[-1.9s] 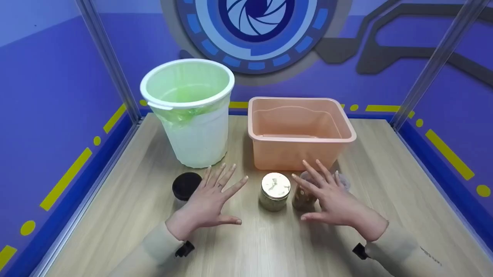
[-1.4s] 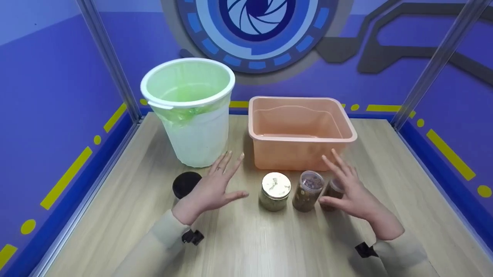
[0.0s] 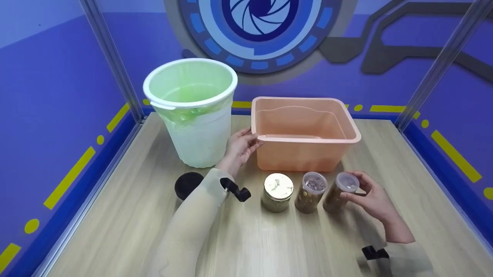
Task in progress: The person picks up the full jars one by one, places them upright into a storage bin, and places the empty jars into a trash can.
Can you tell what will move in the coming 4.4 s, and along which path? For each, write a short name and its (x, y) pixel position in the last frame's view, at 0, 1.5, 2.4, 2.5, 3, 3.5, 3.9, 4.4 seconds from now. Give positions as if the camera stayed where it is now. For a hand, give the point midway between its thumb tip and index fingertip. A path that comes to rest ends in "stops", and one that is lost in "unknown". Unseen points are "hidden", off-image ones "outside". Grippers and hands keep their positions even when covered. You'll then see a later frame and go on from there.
slim clear-lidded jar of brown food: (340, 192) (268, 131) stops
clear-lidded jar of mixed nuts: (310, 193) (310, 193) (310, 193) (310, 193) (310, 193) (311, 193) (313, 191) (317, 122)
right hand: (345, 184) (269, 134) (285, 118) (293, 117) (322, 165) (314, 188) (317, 183) (322, 117)

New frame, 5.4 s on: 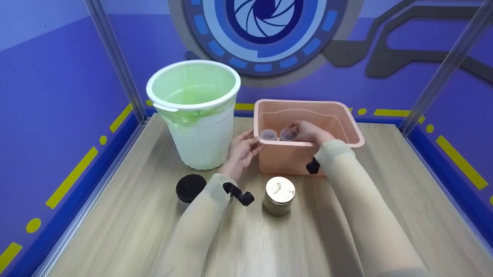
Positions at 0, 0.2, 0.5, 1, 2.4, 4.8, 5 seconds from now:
gold-lidded glass jar: (279, 196) (279, 196) (279, 196) (279, 196) (288, 179) (314, 140) (314, 140)
right hand: (291, 138) (292, 139) (291, 136) (311, 128) (294, 179) (320, 138) (309, 120)

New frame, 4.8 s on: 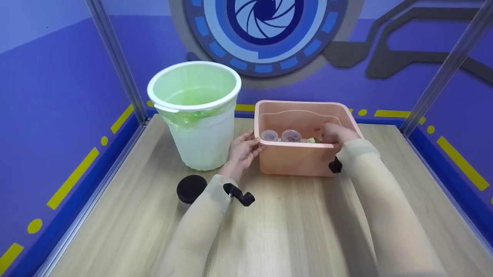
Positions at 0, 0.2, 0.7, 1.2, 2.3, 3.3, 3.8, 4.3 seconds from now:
empty black-lidded jar: (191, 193) (191, 193) (191, 193) (191, 193) (188, 185) (168, 83) (192, 97) hidden
left hand: (260, 137) (258, 138) (198, 151) (187, 180) (187, 177) (170, 78) (169, 80) unknown
right hand: (320, 139) (309, 121) (272, 98) (244, 100) (229, 101) stops

